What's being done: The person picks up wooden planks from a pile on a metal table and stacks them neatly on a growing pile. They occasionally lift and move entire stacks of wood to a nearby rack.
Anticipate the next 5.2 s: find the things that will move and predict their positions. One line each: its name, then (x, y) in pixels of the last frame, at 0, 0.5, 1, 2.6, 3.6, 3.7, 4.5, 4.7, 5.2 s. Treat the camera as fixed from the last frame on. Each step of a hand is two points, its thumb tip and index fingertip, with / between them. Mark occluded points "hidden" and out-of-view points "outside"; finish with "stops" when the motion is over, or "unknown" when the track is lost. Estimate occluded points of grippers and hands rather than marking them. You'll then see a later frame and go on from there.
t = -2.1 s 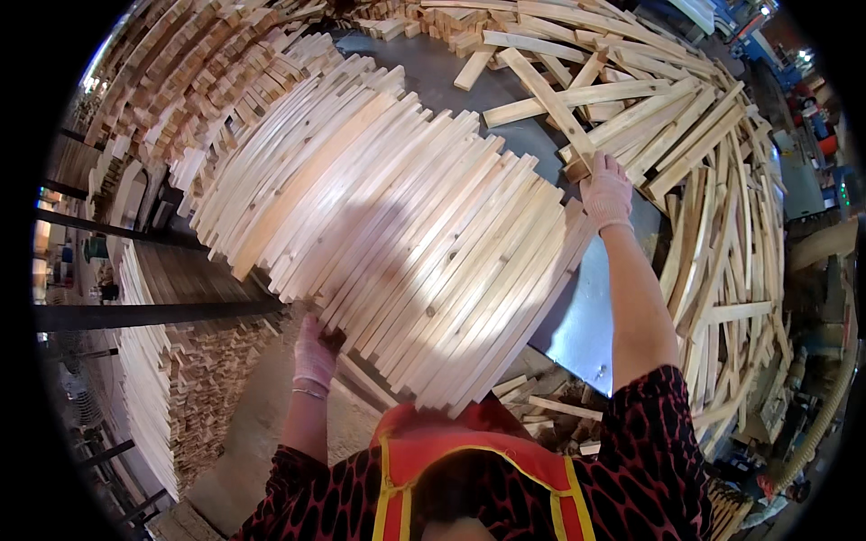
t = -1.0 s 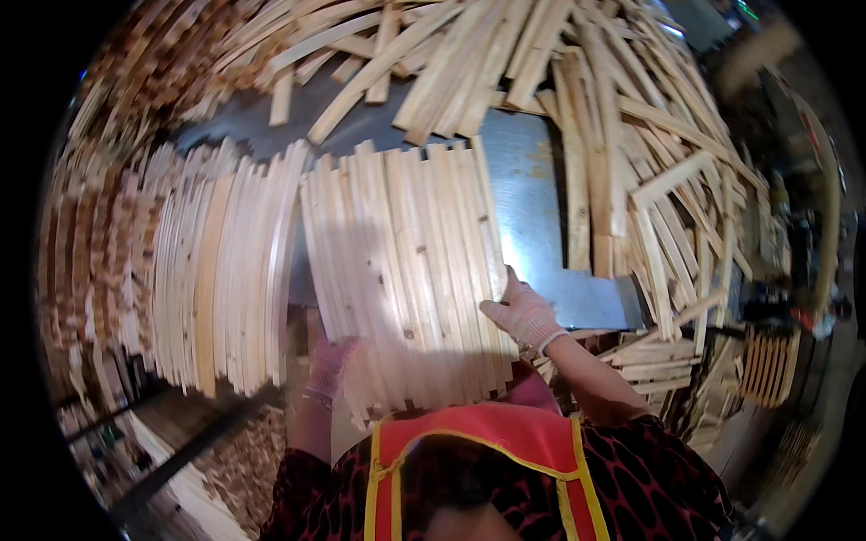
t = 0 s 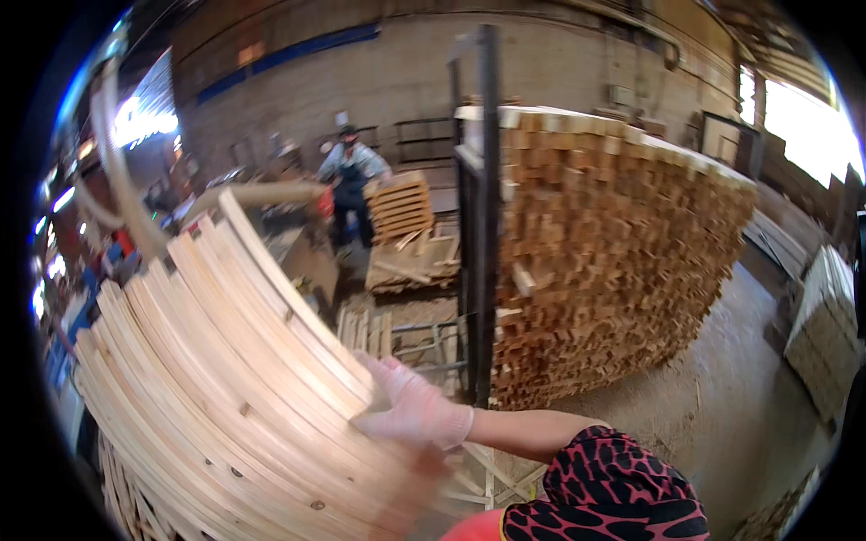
layer of side-by-side wooden planks: (237, 392) (632, 171) (727, 185) (649, 150) hidden hidden hidden hidden hidden
left hand: outside/(227, 524) (575, 277)/(515, 222) (725, 161)/(714, 127) (661, 379)/(640, 354) (624, 489)/(598, 503) (621, 493)/(595, 507) outside outside outside
right hand: (356, 429)/(357, 354) (690, 215)/(686, 184) (773, 187)/(766, 177) (704, 166)/(702, 153) (669, 188)/(667, 173) (668, 200)/(664, 185) outside/(375, 540) outside outside

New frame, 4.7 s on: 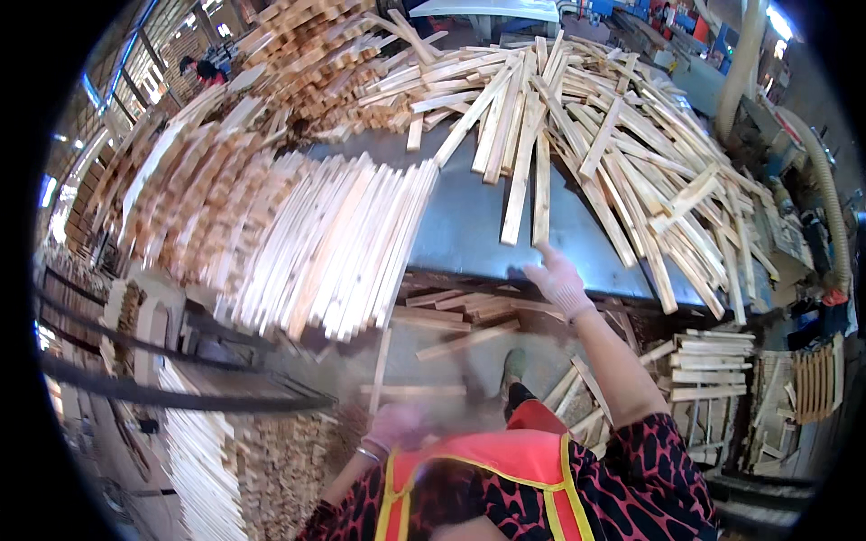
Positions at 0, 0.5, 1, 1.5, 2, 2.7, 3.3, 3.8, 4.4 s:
wooden plank: (521, 176) (466, 202) (428, 220) (421, 237) (414, 253) (414, 253) hidden hidden hidden
wooden plank: (474, 114) (474, 114) (474, 114) (483, 108) (510, 141) (470, 197) (443, 225) (435, 228) hidden
small bunch of wooden planks: (506, 122) (506, 122) (505, 115) (514, 112) (558, 116) (557, 153) (460, 210) (458, 206) hidden
pair of wooden planks: hidden hidden hidden hidden hidden hidden (546, 129) (534, 211) (462, 236)
left hand: (436, 428)/(430, 408) (471, 254)/(457, 240) (421, 264)/(418, 240) (450, 170)/(442, 143) (515, 192)/(515, 188) (474, 269)/(469, 259) (452, 280)/(425, 248) (442, 280)/(422, 244) (458, 270)/(440, 248)
right hand: (526, 271)/(543, 248) (473, 275)/(472, 251) (476, 186)/(473, 178) (477, 176)/(479, 180) (551, 174)/(554, 174) (557, 172)/(569, 159) (520, 189)/(529, 164) (527, 259)/(536, 237) (466, 245)/(476, 230)

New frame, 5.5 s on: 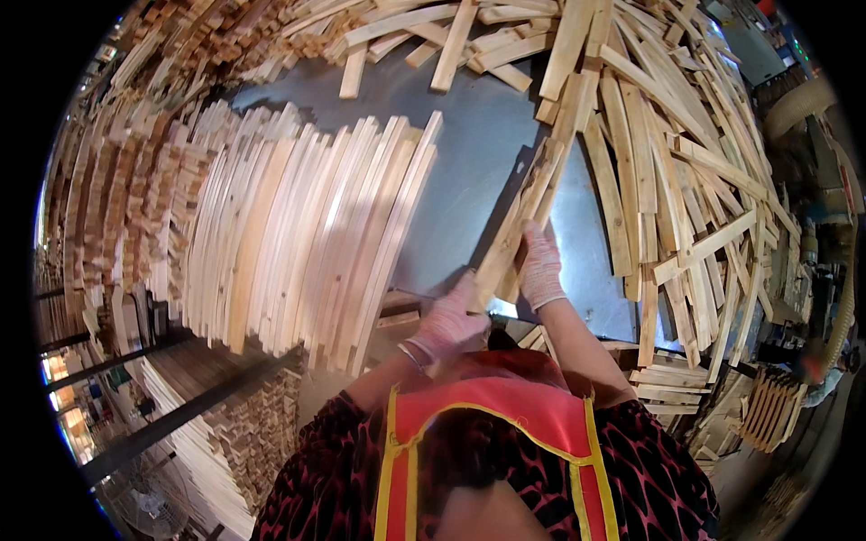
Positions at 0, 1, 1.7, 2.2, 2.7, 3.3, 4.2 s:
small bunch of wooden planks: (528, 210) (426, 217) (426, 217) hidden hidden hidden hidden
wooden plank: hidden hidden (491, 242) (415, 236) (416, 231) hidden hidden
pair of wooden planks: hidden hidden hidden (568, 255) (446, 236) (422, 237) hidden
wooden plank: hidden hidden hidden (553, 187) (553, 187) (512, 277) hidden
wooden plank: hidden hidden hidden hidden hidden (620, 194) (574, 214)
left hand: (488, 316)/(466, 270) (466, 248)/(453, 209) (491, 282)/(494, 267) (407, 280)/(401, 251) (444, 286)/(429, 244) (431, 284)/(429, 249) (447, 287)/(453, 280)
right hand: (528, 224)/(535, 208) (634, 86)/(645, 69) (642, 192)/(660, 173) (541, 302)/(551, 286) (499, 230)/(506, 221) (490, 248)/(492, 235) (552, 267)/(572, 251)

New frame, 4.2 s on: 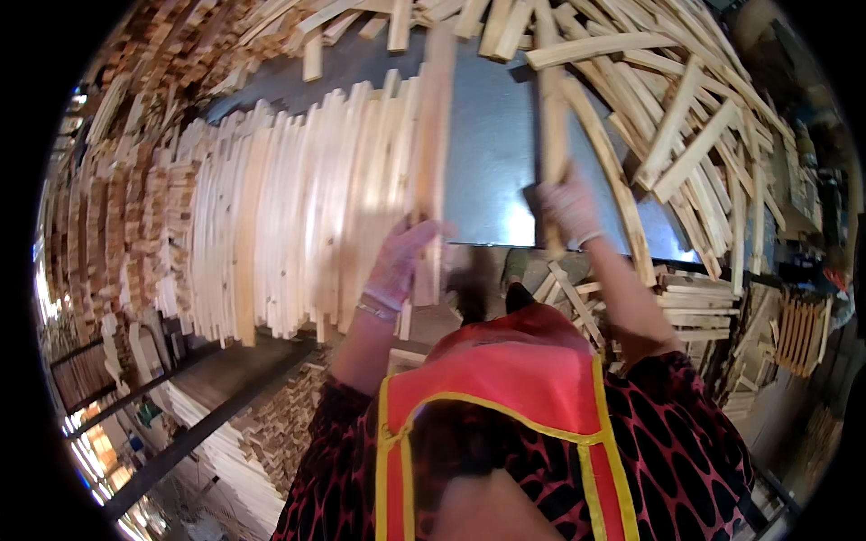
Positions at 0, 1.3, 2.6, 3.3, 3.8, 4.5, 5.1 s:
wooden plank: hidden (531, 71) (444, 155) (435, 176) hidden hidden hidden
wooden plank: hidden hidden (615, 49) (499, 146) (437, 176) (440, 175) hidden
wooden plank: hidden hidden outside outside (603, 82) (493, 177) hidden
wooden plank: hidden hidden hidden hidden hidden (660, 101) (499, 147)
left hand: (433, 218)/(442, 215) (455, 226)/(428, 187) (452, 217)/(434, 183) (499, 204)/(485, 184) (439, 230)/(430, 205) (456, 242)/(449, 197) (490, 262)/(487, 249)
right hand: (543, 187)/(561, 170) (536, 115)/(544, 88) (619, 144)/(638, 111) (532, 209)/(521, 194) (509, 191)/(524, 158) (654, 167)/(675, 150) (535, 234)/(534, 229)

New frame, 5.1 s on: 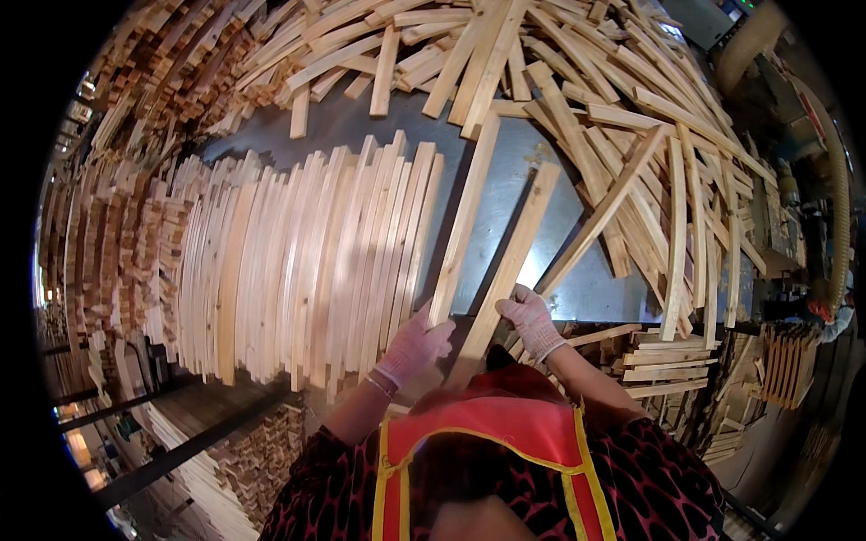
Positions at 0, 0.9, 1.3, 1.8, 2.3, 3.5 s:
wooden plank: (463, 219) (421, 259) (434, 251) hidden hidden hidden
wooden plank: (509, 268) (436, 260) (444, 253) hidden hidden hidden
wooden plank: (602, 214) (530, 252) (453, 247) hidden hidden hidden
wooden plank: hidden hidden (584, 162) (454, 251) (452, 252) hidden
pair of wooden planks: hidden (637, 129) (637, 129) (637, 129) (571, 174) (618, 248)
wooden plank: hidden hidden hidden (656, 130) (656, 130) (565, 82)
left hand: (450, 331)/(450, 318) (435, 335)/(417, 296) (442, 318)/(431, 278) (442, 313)/(429, 278) (449, 307)/(436, 271) (518, 286)/(514, 259)
right hand: (496, 304)/(496, 298) (513, 300)/(541, 266) (570, 210)/(584, 191) (466, 256)/(470, 238) (553, 177)/(560, 173) (548, 172)/(564, 153)

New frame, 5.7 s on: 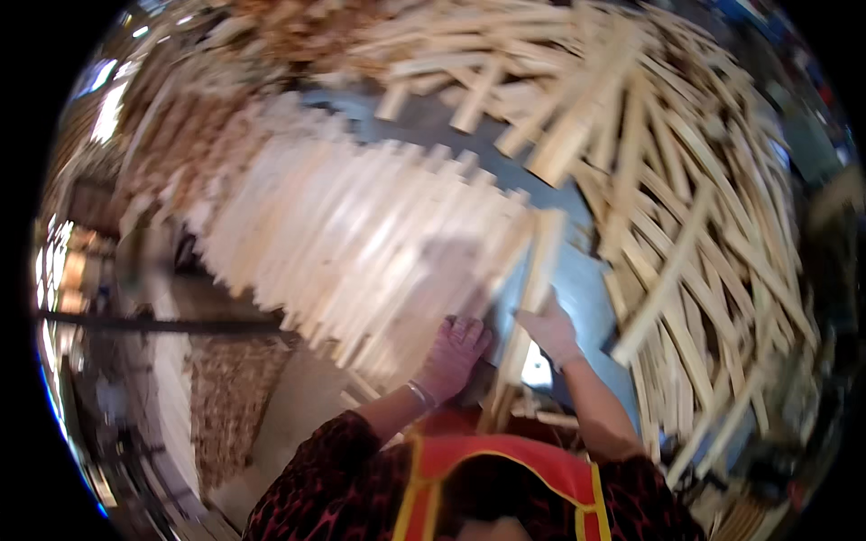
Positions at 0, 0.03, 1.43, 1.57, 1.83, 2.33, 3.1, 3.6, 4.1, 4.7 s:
yellowish wooden plank: hidden hidden (399, 279) (398, 280) (385, 291) (406, 269) (652, 476) (601, 524) hidden hidden
wooden plank: hidden hidden hidden hidden hidden hidden hidden (593, 260) (594, 285) (509, 314)
left hand: (469, 359)/(485, 337) (457, 353)/(477, 333) (357, 377)/(367, 377) (362, 361)/(379, 360) (332, 369)/(351, 366) (370, 361)/(360, 311) (501, 355)/(515, 309) (626, 259)/(603, 234) (605, 300)/(599, 285) (404, 352)/(397, 328)
right hand: (517, 318)/(539, 292) (516, 314)/(539, 287) (521, 331)/(543, 308) (555, 307)/(575, 288) (534, 312)/(562, 295) (496, 296)/(522, 253) (606, 474)/(633, 473) (589, 513)/(589, 520) (584, 485)/(587, 471) (491, 325)/(513, 309)

